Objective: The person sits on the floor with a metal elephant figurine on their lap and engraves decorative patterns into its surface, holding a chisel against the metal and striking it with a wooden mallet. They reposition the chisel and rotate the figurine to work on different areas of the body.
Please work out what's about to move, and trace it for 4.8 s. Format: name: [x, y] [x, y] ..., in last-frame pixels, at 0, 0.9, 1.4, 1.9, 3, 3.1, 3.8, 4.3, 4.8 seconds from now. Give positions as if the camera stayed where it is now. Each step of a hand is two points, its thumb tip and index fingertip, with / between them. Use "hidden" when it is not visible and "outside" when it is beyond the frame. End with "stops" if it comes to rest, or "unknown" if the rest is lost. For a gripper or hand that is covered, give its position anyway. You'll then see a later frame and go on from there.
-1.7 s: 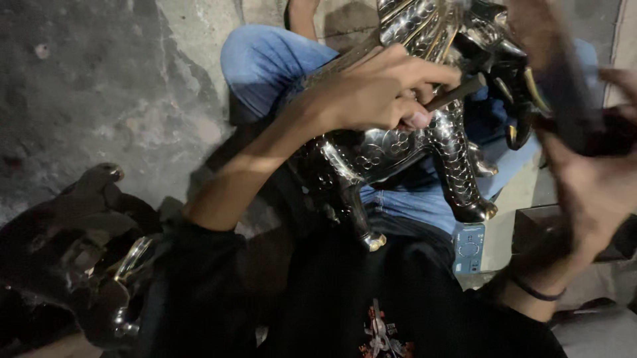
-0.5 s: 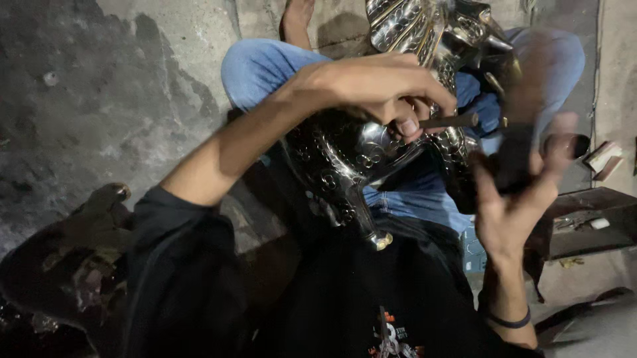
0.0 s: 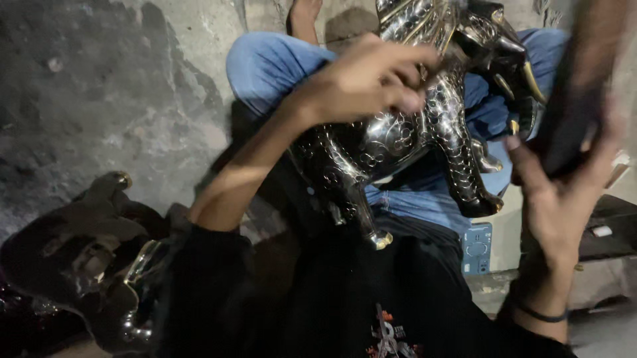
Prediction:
metal chisel with red tip: [434, 76] [316, 53] [440, 101] [442, 108] [433, 99] [433, 97] [409, 83] [368, 97] [357, 115]
flat wooden mallet: [582, 85] [582, 77] [577, 104] [579, 137] [568, 81] [490, 70] [472, 48] [391, 50] [369, 70]
left hand: [415, 96]/[440, 64] [337, 75]/[326, 50] [414, 103]/[450, 80] [416, 118]/[441, 109] [417, 117]/[437, 87] [418, 116]/[436, 87] [394, 95]/[404, 82] [374, 102]/[378, 91] [373, 121]/[368, 113]
right hand: [517, 158]/[597, 95] [513, 130]/[559, 103] [521, 148]/[598, 115] [531, 138]/[571, 110] [507, 118]/[526, 55] [504, 122]/[518, 54] [520, 88]/[496, 34] [457, 72]/[396, 21] [441, 81]/[415, 65]

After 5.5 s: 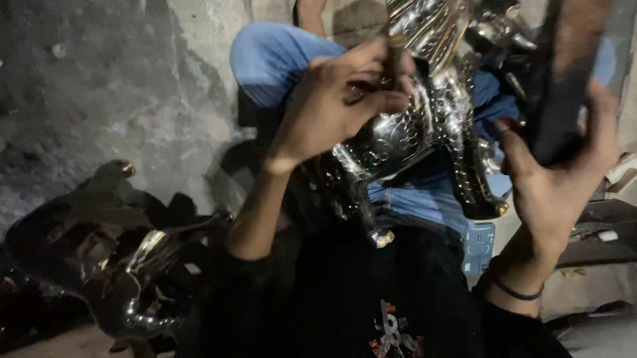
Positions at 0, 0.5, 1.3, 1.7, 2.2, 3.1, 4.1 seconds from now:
metal chisel with red tip: [392, 68] [428, 82] [441, 111] [442, 130] [435, 119] [407, 95] [357, 139]
flat wooden mallet: [567, 75] [566, 91] [551, 148] [562, 142] [497, 101] [456, 59] [317, 94]
left hand: [404, 98]/[408, 71] [411, 106]/[437, 62] [419, 119]/[452, 97] [424, 128]/[456, 122] [415, 125]/[451, 99] [393, 104]/[403, 81] [365, 137]/[365, 128]
right hand: [502, 130]/[558, 90] [514, 138]/[540, 127] [503, 164]/[546, 117] [489, 174]/[538, 119] [498, 166]/[557, 99] [501, 109]/[496, 23] [454, 92]/[367, 76]

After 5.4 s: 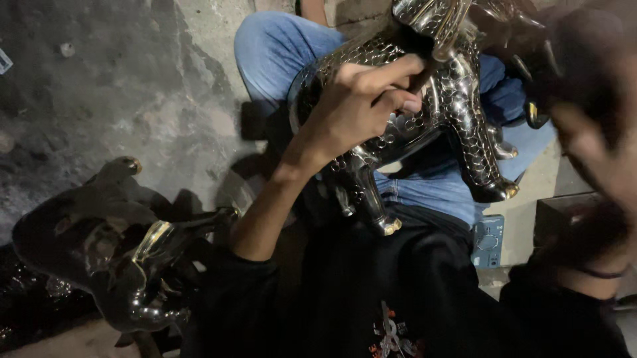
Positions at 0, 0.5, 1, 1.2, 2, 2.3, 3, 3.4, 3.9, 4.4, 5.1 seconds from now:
metal chisel with red tip: [420, 80] [445, 104] [432, 83] [429, 86] [428, 95] [425, 87] [370, 108] [408, 87] [433, 83] [316, 58] [300, 35]
flat wooden mallet: [587, 65] [561, 95] [528, 79] [580, 74] [575, 54] [593, 33] [423, 40] [512, 26] [532, 30] outside outside
left hand: [414, 88]/[423, 73] [427, 105]/[460, 82] [424, 99]/[453, 74] [410, 97]/[438, 73] [420, 105]/[434, 76] [418, 105]/[428, 81] [385, 115]/[383, 103] [393, 90]/[404, 82] [407, 96]/[422, 81] [343, 64]/[338, 61] [321, 41]/[314, 34]
right hand: [548, 110]/[587, 46] [528, 140]/[558, 79] [514, 143]/[567, 70] [521, 140]/[577, 96] [540, 105]/[581, 40] [538, 80]/[529, 43] [487, 85]/[467, 34] [511, 67]/outside [533, 101]/[545, 8] [634, 73]/outside [594, 6]/[569, 16]

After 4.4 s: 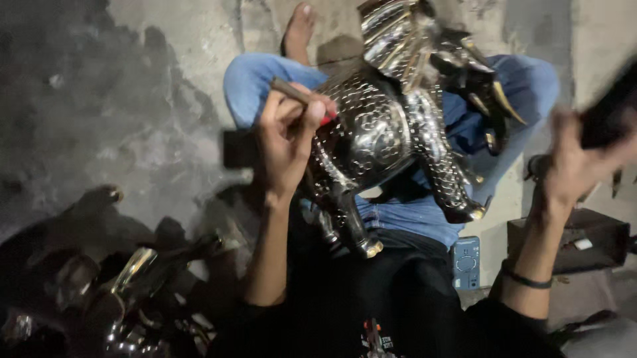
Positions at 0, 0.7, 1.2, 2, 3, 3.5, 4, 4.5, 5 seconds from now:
metal chisel with red tip: [301, 97] [286, 77] [268, 95] [236, 164] [238, 172] [242, 173] [245, 172] stops
flat wooden mallet: [610, 109] [525, 53] [497, 99] [498, 116] [485, 130] [484, 133] [487, 133] [489, 129] [486, 126]
engraved metal elephant figurine: [398, 121] [398, 121] [398, 121] [381, 125] stops
left hand: [324, 103]/[319, 100] [305, 83]/[299, 77] [284, 103]/[277, 93] [253, 170]/[239, 158] [254, 175]/[242, 165] [257, 177]/[246, 165] [260, 175]/[249, 164] stops
right hand: [562, 113]/[605, 101] [525, 60]/[509, 66] [506, 99]/[491, 108] [459, 160]/[514, 125] [443, 160]/[473, 143] [440, 159]/[470, 142] [449, 165]/[485, 144] [449, 160]/[490, 137] [446, 157]/[482, 133]

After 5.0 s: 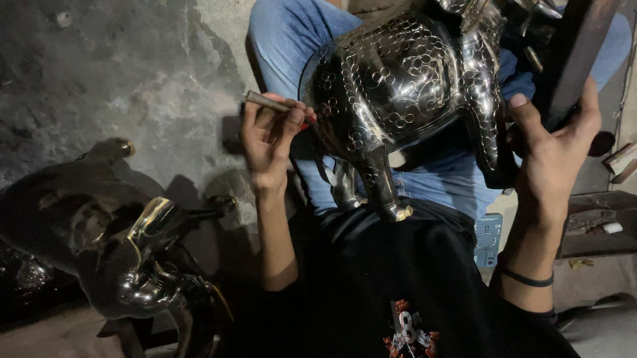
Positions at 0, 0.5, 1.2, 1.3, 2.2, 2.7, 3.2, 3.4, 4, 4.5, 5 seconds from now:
metal chisel with red tip: [281, 107] [280, 107] [280, 107] [280, 107] [293, 102] [339, 61] [403, 62] [399, 52] [360, 42] [357, 43] [366, 58]
flat wooden mallet: [574, 60] [574, 59] [571, 60] [571, 61] [568, 67] [569, 58] [576, 69] [573, 67] [568, 51] [557, 56] [565, 68]
engraved metal elephant figurine: [428, 76] [427, 75] [425, 76] [425, 76] [426, 79] [428, 70] [443, 75] [445, 73] [432, 66] [423, 63] [432, 77]
left hand: [297, 112]/[283, 100] [297, 111]/[285, 101] [297, 109]/[285, 100] [297, 110]/[284, 100] [311, 109]/[302, 92] [363, 74]/[362, 62] [424, 80]/[419, 64] [421, 68]/[416, 54] [384, 57]/[373, 51] [381, 58]/[373, 52] [388, 71]/[383, 63]
right hand: [515, 100]/[564, 71] [514, 103]/[542, 82] [513, 110]/[554, 77] [515, 109]/[565, 79] [515, 104]/[573, 75] [516, 103]/[575, 73] [524, 109]/[583, 77] [523, 109]/[566, 76] [514, 101]/[555, 75] [510, 100]/[558, 73] [514, 109]/[564, 82]

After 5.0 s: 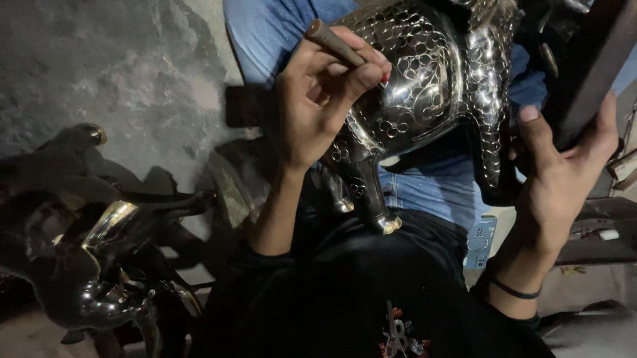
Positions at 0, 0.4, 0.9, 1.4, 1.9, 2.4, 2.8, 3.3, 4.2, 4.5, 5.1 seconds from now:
metal chisel with red tip: [348, 54] [352, 67] [352, 77] [352, 70] [353, 42] [325, 10] outside [343, 31] [457, 45] [423, 39] [344, 101]
flat wooden mallet: [593, 74] [588, 86] [579, 97] [587, 85] [597, 54] [587, 54] [586, 56] [588, 66] [578, 98] [570, 99] [586, 87]
left hand: [375, 72]/[370, 61] [378, 86]/[367, 65] [374, 96]/[367, 73] [376, 90]/[367, 68] [380, 68]/[369, 51] [356, 34]/[349, 4] [365, 22]/outside [369, 56]/[360, 40] [447, 83]/[464, 27] [425, 76]/[432, 42] [367, 118]/[362, 112]
right hand: [527, 119]/[589, 90] [525, 123]/[591, 93] [523, 138]/[583, 105] [529, 133]/[592, 100] [532, 108]/[594, 80] [530, 100]/[587, 74] [530, 103]/[592, 77] [530, 118]/[575, 85] [526, 135]/[588, 100] [526, 127]/[583, 108] [526, 134]/[593, 98]

